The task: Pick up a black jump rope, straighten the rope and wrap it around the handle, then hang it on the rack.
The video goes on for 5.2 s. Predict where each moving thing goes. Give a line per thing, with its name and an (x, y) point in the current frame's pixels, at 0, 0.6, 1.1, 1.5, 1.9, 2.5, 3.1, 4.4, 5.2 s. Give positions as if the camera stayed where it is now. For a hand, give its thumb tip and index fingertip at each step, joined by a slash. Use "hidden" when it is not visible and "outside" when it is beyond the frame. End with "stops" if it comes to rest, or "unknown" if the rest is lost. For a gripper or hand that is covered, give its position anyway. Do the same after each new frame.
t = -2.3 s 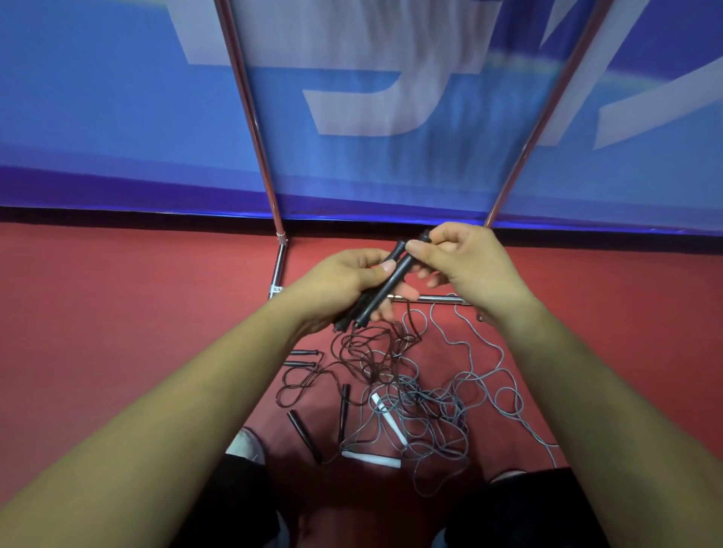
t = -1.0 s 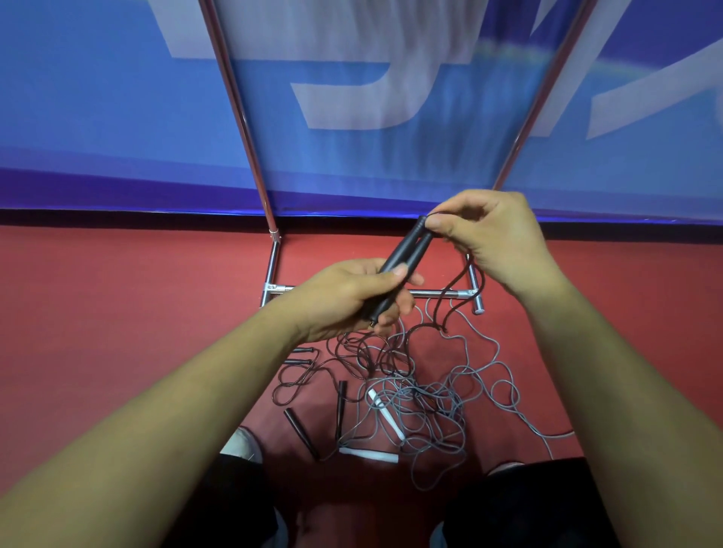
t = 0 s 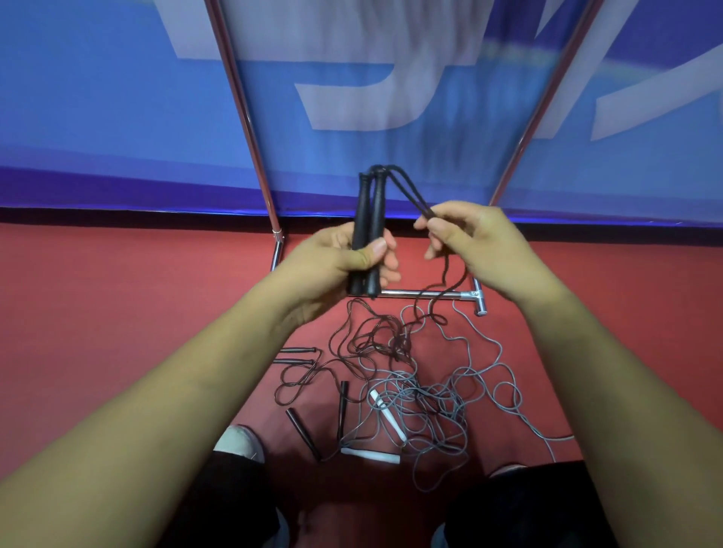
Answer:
black jump rope: (368, 234) (312, 201) (310, 209) (308, 211) (274, 194) (254, 186) (258, 194) (397, 275) (332, 196)
left hand: (384, 246)/(390, 244) (330, 197)/(328, 188) (322, 194)/(331, 192) (315, 192)/(332, 187) (294, 176)/(300, 178) (260, 166)/(276, 186) (262, 170)/(272, 188) (387, 285)/(391, 297) (323, 206)/(329, 197)
right hand: (431, 223)/(418, 229) (384, 247)/(373, 260) (363, 259)/(371, 266) (356, 267)/(364, 273) (356, 292)/(358, 290) (353, 284)/(336, 289) (349, 300)/(342, 311) (433, 247)/(438, 252) (418, 258)/(406, 271)

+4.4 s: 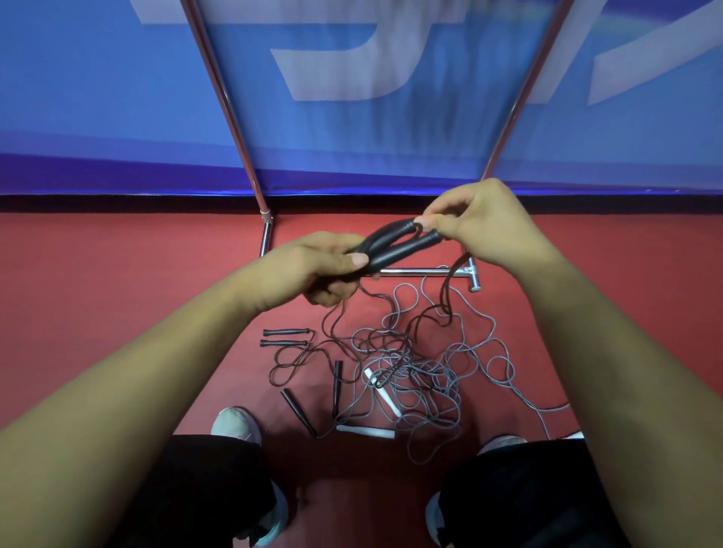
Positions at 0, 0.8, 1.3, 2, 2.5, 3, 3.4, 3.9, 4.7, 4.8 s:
black jump rope: (378, 251) (307, 168) (330, 224) (404, 251) (342, 169) (309, 169) (301, 171) (313, 217) (374, 246) (364, 214)
left hand: (366, 261)/(372, 274) (297, 180)/(304, 169) (335, 241)/(328, 220) (400, 276)/(397, 279) (329, 173)/(343, 143) (300, 151)/(301, 172) (305, 174)/(300, 180) (311, 231)/(304, 207) (372, 269)/(368, 263) (356, 234)/(372, 194)
right hand: (416, 220)/(422, 225) (400, 233)/(388, 246) (378, 227)/(382, 240) (406, 217)/(424, 227) (410, 217)/(396, 223) (410, 226)/(404, 229) (415, 220)/(416, 231) (379, 244)/(391, 254) (426, 207)/(436, 207) (418, 223)/(423, 228)

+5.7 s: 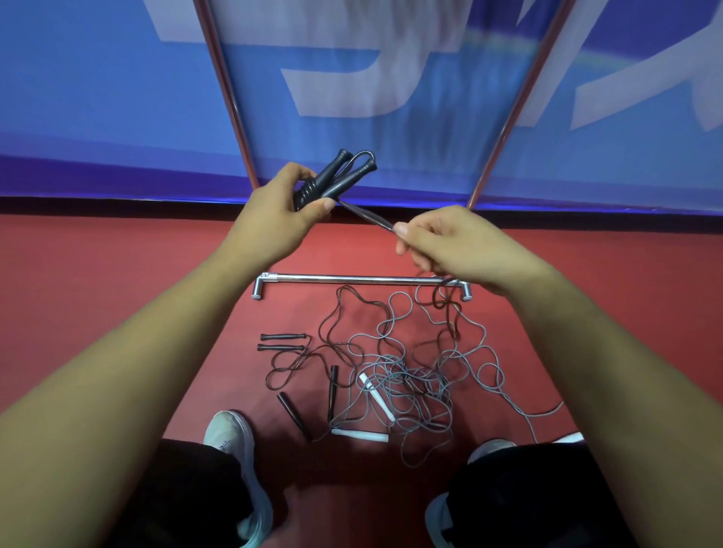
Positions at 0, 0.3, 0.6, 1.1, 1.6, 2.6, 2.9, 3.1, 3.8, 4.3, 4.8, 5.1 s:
black jump rope: (324, 186) (322, 184) (319, 183) (363, 273) (386, 252) (338, 184) (328, 191) (337, 209) (383, 266) (364, 210) (336, 185) (328, 194)
left hand: (331, 197)/(318, 185) (330, 196)/(312, 179) (326, 195)/(306, 175) (372, 298)/(358, 277) (389, 269)/(380, 269) (334, 188)/(336, 178) (327, 195)/(321, 186) (345, 224)/(336, 202) (394, 287)/(379, 278) (360, 207)/(371, 199) (339, 190)/(330, 185) (339, 210)/(319, 185)
right hand: (395, 231)/(401, 254) (399, 230)/(398, 244) (396, 226)/(393, 236) (394, 231)/(397, 235) (421, 236)/(414, 240) (406, 223)/(405, 239) (400, 225)/(401, 236) (390, 251)/(399, 256) (404, 230)/(415, 223) (406, 227)/(399, 224) (409, 231)/(399, 236) (390, 236)/(394, 244)

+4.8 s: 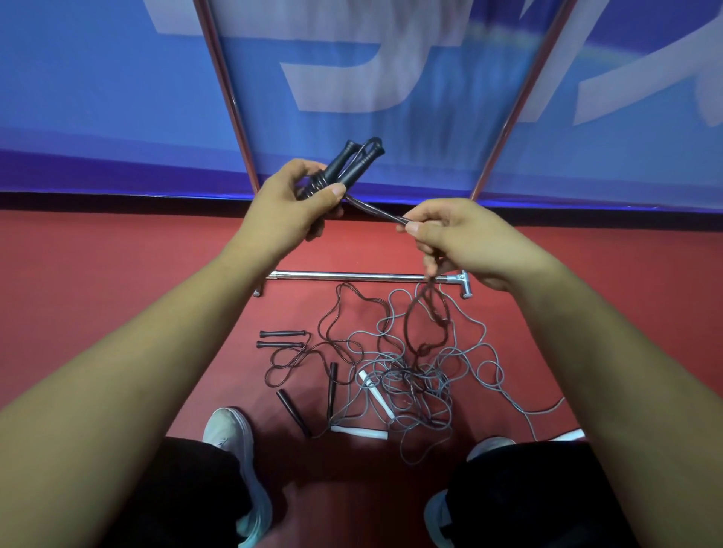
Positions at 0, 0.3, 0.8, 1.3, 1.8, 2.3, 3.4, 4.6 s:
black jump rope: (336, 181) (328, 190) (374, 267) (374, 220) (351, 201) (331, 168) (370, 257) (345, 197)
left hand: (339, 185)/(330, 181) (339, 206)/(318, 181) (393, 294)/(366, 271) (382, 228)/(380, 227) (350, 188)/(363, 193) (352, 164)/(349, 159) (390, 278)/(387, 268) (348, 175)/(371, 177)
right hand: (410, 228)/(400, 233) (391, 232)/(395, 241) (396, 226)/(400, 229) (409, 213)/(406, 231) (406, 220)/(409, 230) (408, 214)/(423, 219) (405, 238)/(420, 234) (389, 233)/(383, 233)

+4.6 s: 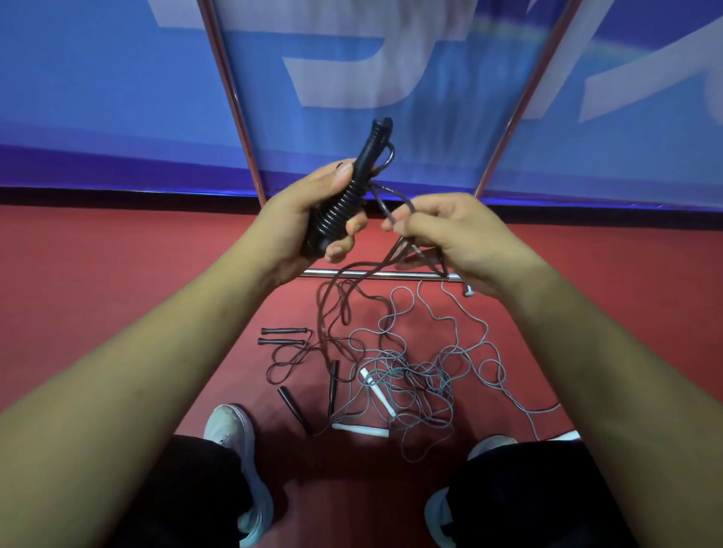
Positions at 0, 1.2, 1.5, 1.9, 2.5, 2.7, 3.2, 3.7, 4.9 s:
black jump rope: (349, 193) (276, 167) (274, 174) (255, 178) (288, 190) (295, 205) (366, 291) (379, 246) (364, 236)
left hand: (352, 171)/(376, 174) (281, 140)/(289, 150) (278, 149)/(286, 155) (262, 155)/(268, 163) (303, 200)/(288, 184) (308, 219)/(292, 196) (381, 321)/(363, 287) (402, 258)/(398, 255) (375, 249)/(369, 218)
right hand: (393, 231)/(387, 230) (391, 241)/(402, 248) (405, 228)/(408, 253) (456, 214)/(452, 237) (430, 249)/(430, 262) (418, 259)/(417, 261) (425, 211)/(436, 216) (461, 201)/(470, 212) (409, 244)/(410, 253)

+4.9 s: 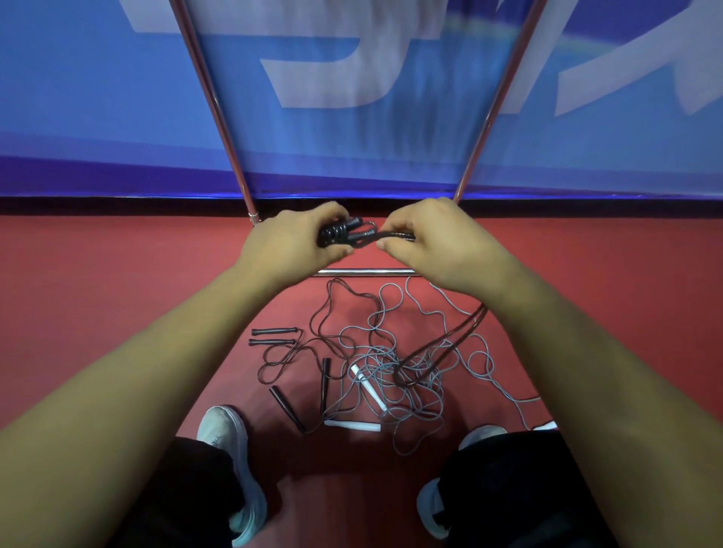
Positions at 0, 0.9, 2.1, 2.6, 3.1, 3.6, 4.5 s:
black jump rope: (339, 233) (345, 233) (339, 232) (360, 263) (341, 240) (340, 209) (356, 240)
left hand: (351, 245)/(345, 215) (357, 208)/(358, 222) (356, 241)/(348, 208) (387, 277)/(373, 273) (354, 197)/(367, 215) (359, 211)/(356, 201) (384, 250)/(383, 254)
right hand: (382, 238)/(384, 248) (397, 215)/(383, 223) (371, 256)/(373, 265) (379, 236)/(389, 230) (391, 222)/(379, 225) (385, 257)/(388, 261) (381, 224)/(401, 230)

